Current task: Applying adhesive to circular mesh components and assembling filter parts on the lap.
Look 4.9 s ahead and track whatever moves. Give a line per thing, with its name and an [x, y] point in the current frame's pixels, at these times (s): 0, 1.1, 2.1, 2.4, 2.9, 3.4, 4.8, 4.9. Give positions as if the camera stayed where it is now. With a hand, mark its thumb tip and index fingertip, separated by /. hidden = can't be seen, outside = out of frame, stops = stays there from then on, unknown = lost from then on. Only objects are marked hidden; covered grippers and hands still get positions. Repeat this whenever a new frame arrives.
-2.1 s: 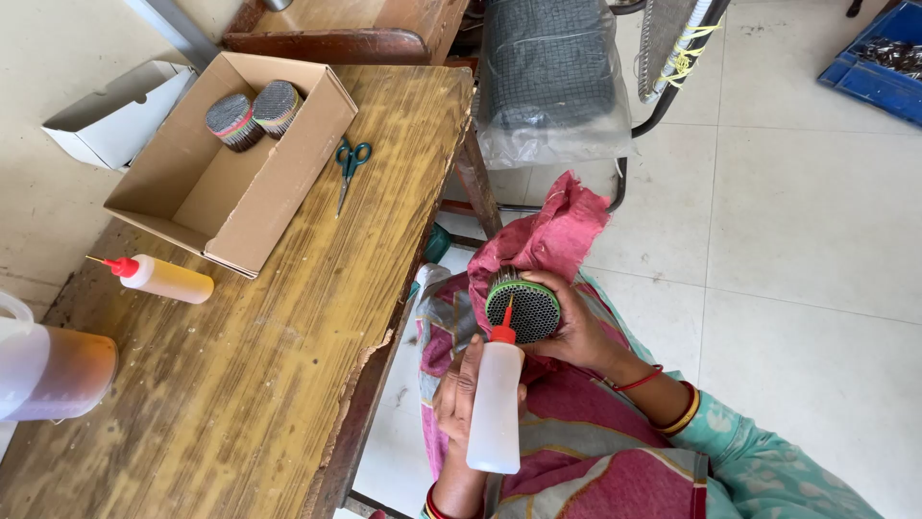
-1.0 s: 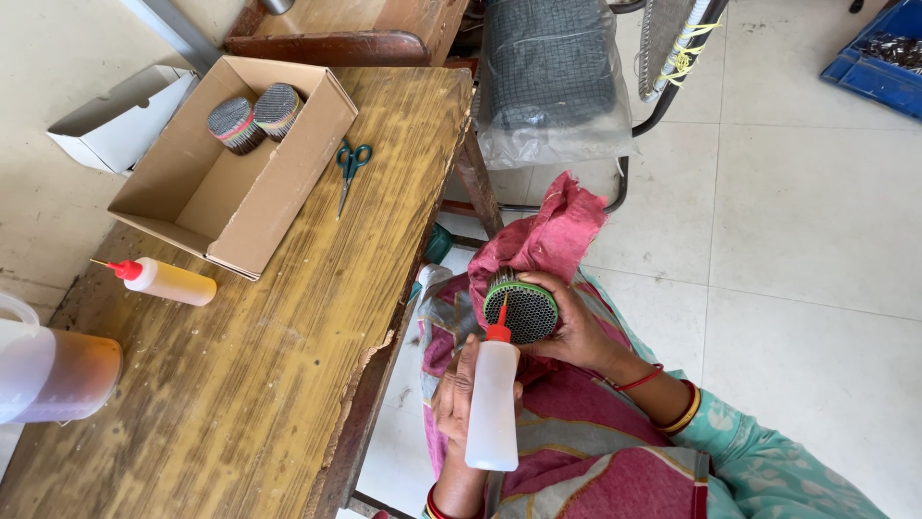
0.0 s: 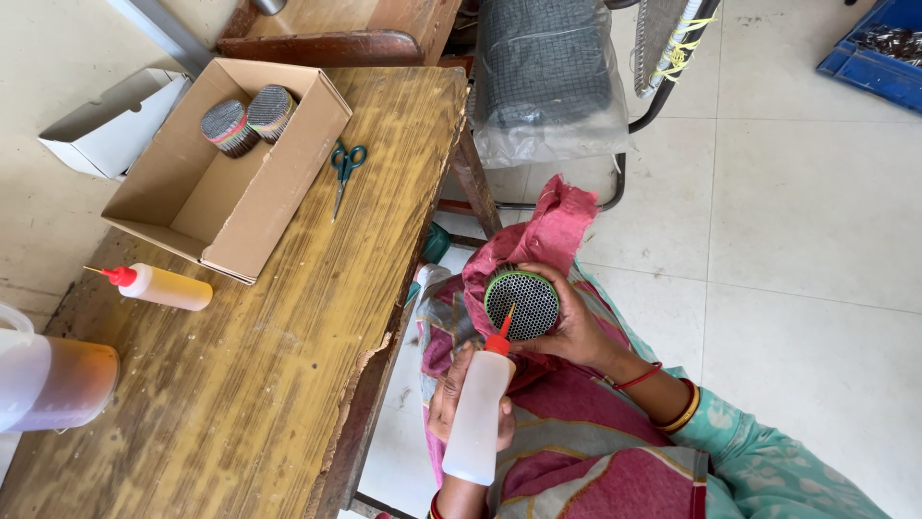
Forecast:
left hand: [510, 393]/[465, 348] [523, 377]/[484, 346] [490, 399]/[453, 354] [496, 391]/[457, 351] [513, 381]/[467, 349] [504, 388]/[462, 352] [518, 383]/[471, 349] [515, 382]/[472, 349]

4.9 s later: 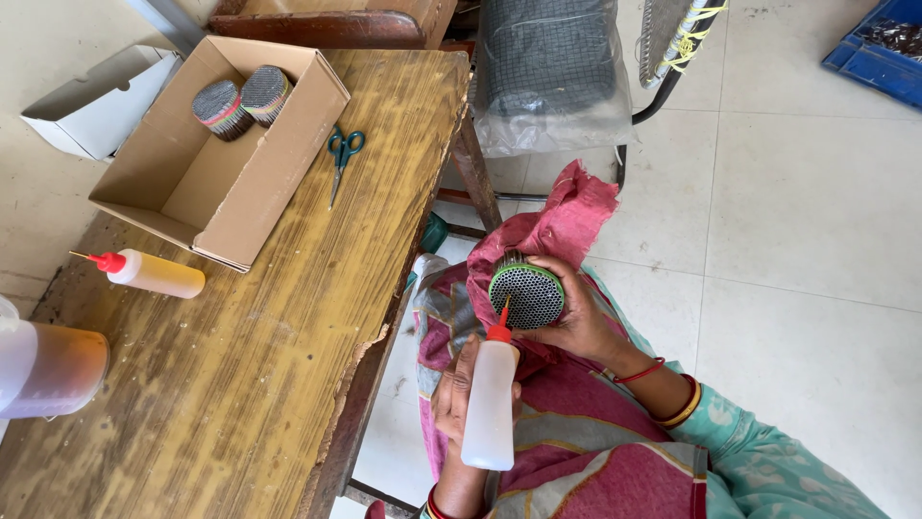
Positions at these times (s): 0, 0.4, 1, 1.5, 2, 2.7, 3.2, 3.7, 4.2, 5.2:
translucent squeeze glue bottle with red nozzle: [490, 395] [431, 394] [480, 391] [492, 390] [420, 381] [422, 378] [424, 374] [424, 376] [423, 377] [474, 379]
round mesh-faced tube bundle with green band: [526, 294] [539, 282] [528, 290] [526, 291] [546, 273] [551, 270] [553, 271] [552, 271] [548, 274] [530, 293]
pink-red cloth rag: [547, 232] [557, 224] [549, 225] [546, 226] [568, 222] [572, 218] [575, 217] [577, 217] [574, 217] [555, 231]
left hand: [516, 376]/[472, 342] [445, 391]/[436, 350] [509, 379]/[467, 334] [521, 372]/[485, 339] [427, 374]/[441, 341] [425, 372]/[450, 340] [426, 370]/[449, 337] [427, 371]/[451, 341] [428, 371]/[445, 334] [504, 360]/[458, 326]
right hand: [518, 336]/[534, 260] [524, 329]/[550, 245] [517, 334]/[533, 255] [517, 333]/[532, 257] [531, 320]/[556, 238] [537, 317]/[562, 235] [539, 318]/[565, 233] [538, 316]/[563, 235] [534, 320]/[559, 238] [523, 337]/[538, 262]

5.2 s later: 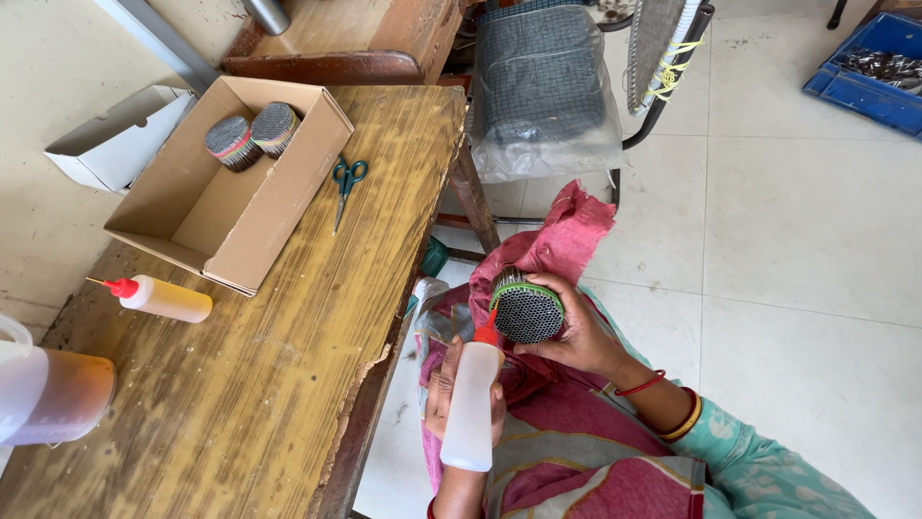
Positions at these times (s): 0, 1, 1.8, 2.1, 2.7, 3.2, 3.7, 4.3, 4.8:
translucent squeeze glue bottle with red nozzle: [473, 395] [472, 400] [417, 397] [421, 398] [461, 401] [435, 397] [437, 400] [444, 487] [374, 420]
round mesh-faced tube bundle with green band: [526, 310] [525, 310] [543, 277] [541, 277] [536, 284] [541, 275] [533, 271] [403, 177] [440, 136]
pink-red cloth rag: [547, 249] [544, 251] [575, 233] [572, 231] [570, 232] [577, 228] [574, 221] [460, 282] [471, 209]
left hand: [502, 376]/[456, 343] [501, 385]/[478, 358] [422, 389]/[433, 353] [431, 389]/[434, 353] [487, 395]/[462, 346] [451, 389]/[448, 346] [454, 392]/[450, 353] [427, 465]/[423, 415] [369, 428]/[396, 373]
right hand: [520, 353]/[532, 280] [516, 356]/[528, 279] [539, 320]/[569, 241] [537, 319]/[567, 241] [533, 328]/[558, 249] [541, 318]/[571, 237] [531, 319]/[565, 236] [382, 222]/[386, 164] [491, 141]/[480, 117]

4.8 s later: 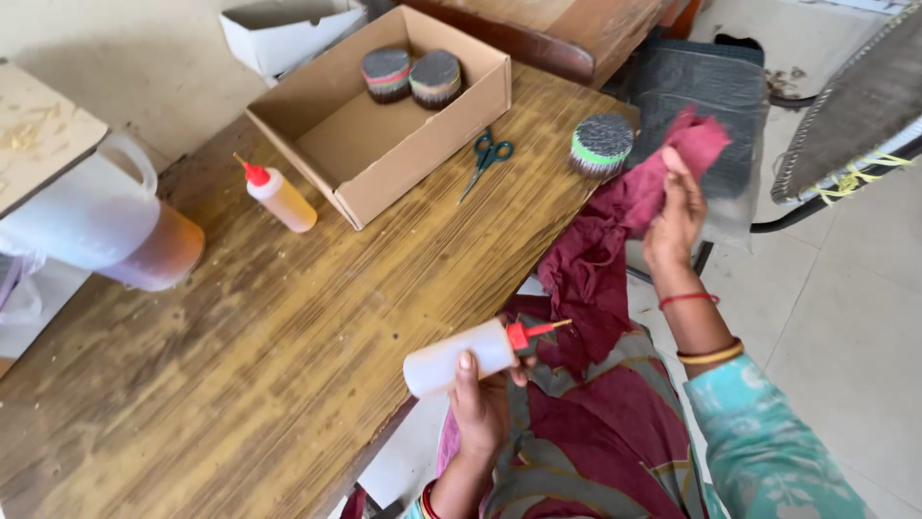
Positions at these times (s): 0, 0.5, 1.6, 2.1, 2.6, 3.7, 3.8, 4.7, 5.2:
translucent squeeze glue bottle with red nozzle: [464, 358] [476, 354] hidden hidden [293, 435] [276, 378] [284, 364] [475, 324] [478, 346]
round mesh-faced tube bundle with yellowish band: [435, 78] [435, 78] [435, 78] [265, 122] [225, 100] [251, 231] [273, 236] [525, 298] [542, 319]
pink-red cloth rag: [612, 231] [577, 283] [444, 226] [469, 240] [443, 219] [364, 245] [383, 247] [572, 353] [582, 361]
right hand: [666, 180]/[665, 155] [554, 333]/[558, 287] [413, 122]/[379, 116] [361, 179]/[390, 139] [372, 135]/[361, 82] [335, 282]/[304, 242] [344, 293]/[316, 252] [552, 294]/[531, 307] [549, 338]/[547, 316]

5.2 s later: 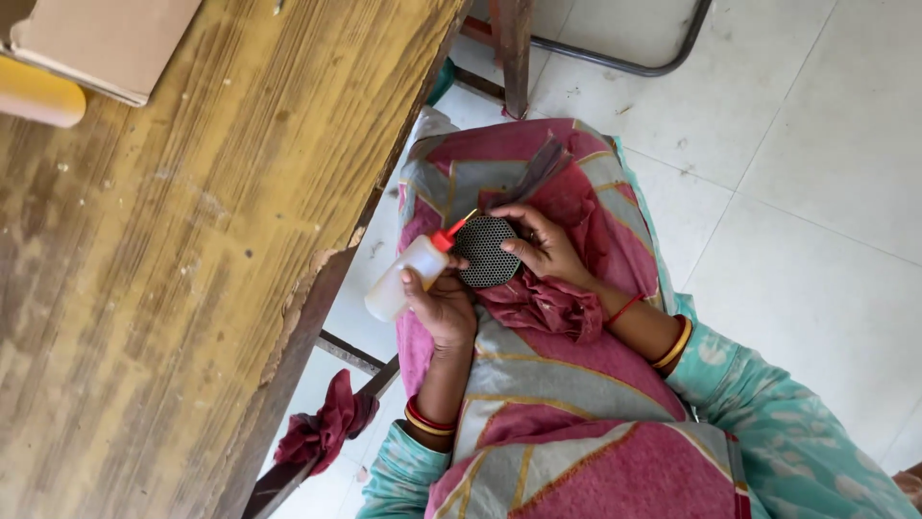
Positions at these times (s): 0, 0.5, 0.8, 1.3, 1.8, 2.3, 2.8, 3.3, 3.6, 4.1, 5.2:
translucent squeeze glue bottle with red nozzle: [408, 278] [419, 303] [418, 310] [402, 319] [412, 300] [398, 348] [454, 354] [461, 359] [459, 365] [465, 364] [467, 369]
round mesh-faced tube bundle with yellowish band: [487, 251] [494, 268] [486, 270] [476, 286] [479, 311] [480, 290] stops
pink-red cloth rag: [547, 296] [586, 257] stops
left hand: [406, 271]/[432, 241] [420, 303]/[438, 267] [424, 312]/[440, 275] [401, 316]/[427, 289] [413, 299]/[435, 278] [404, 346]/[411, 324] [484, 347]/[456, 309] [490, 346]/[466, 315] [490, 354]/[454, 312] [494, 350]/[477, 324] [492, 353]/[482, 332]
right hand: [501, 246]/[494, 210] [496, 306]/[489, 225] [490, 312]/[484, 230] [482, 327]/[483, 243] [485, 345]/[481, 267] [481, 330]/[489, 252] stops

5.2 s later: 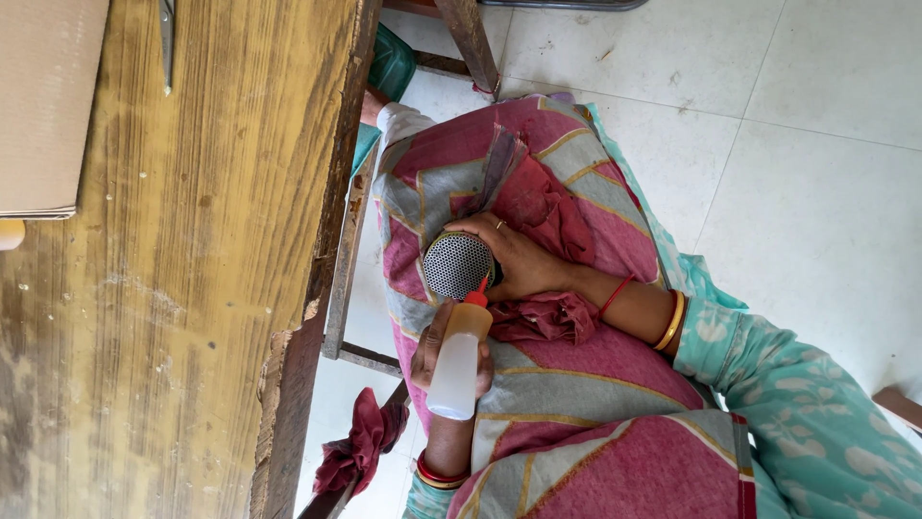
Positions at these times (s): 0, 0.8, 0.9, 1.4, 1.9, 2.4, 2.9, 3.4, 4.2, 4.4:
left hand: [480, 334]/[466, 315] [480, 335]/[466, 319] [482, 340]/[467, 320] [484, 339]/[458, 314] [482, 337]/[450, 310] [478, 329]/[434, 297] [481, 321]/[442, 292] [480, 321]/[438, 292] [473, 321]/[440, 295] [479, 326]/[453, 299]

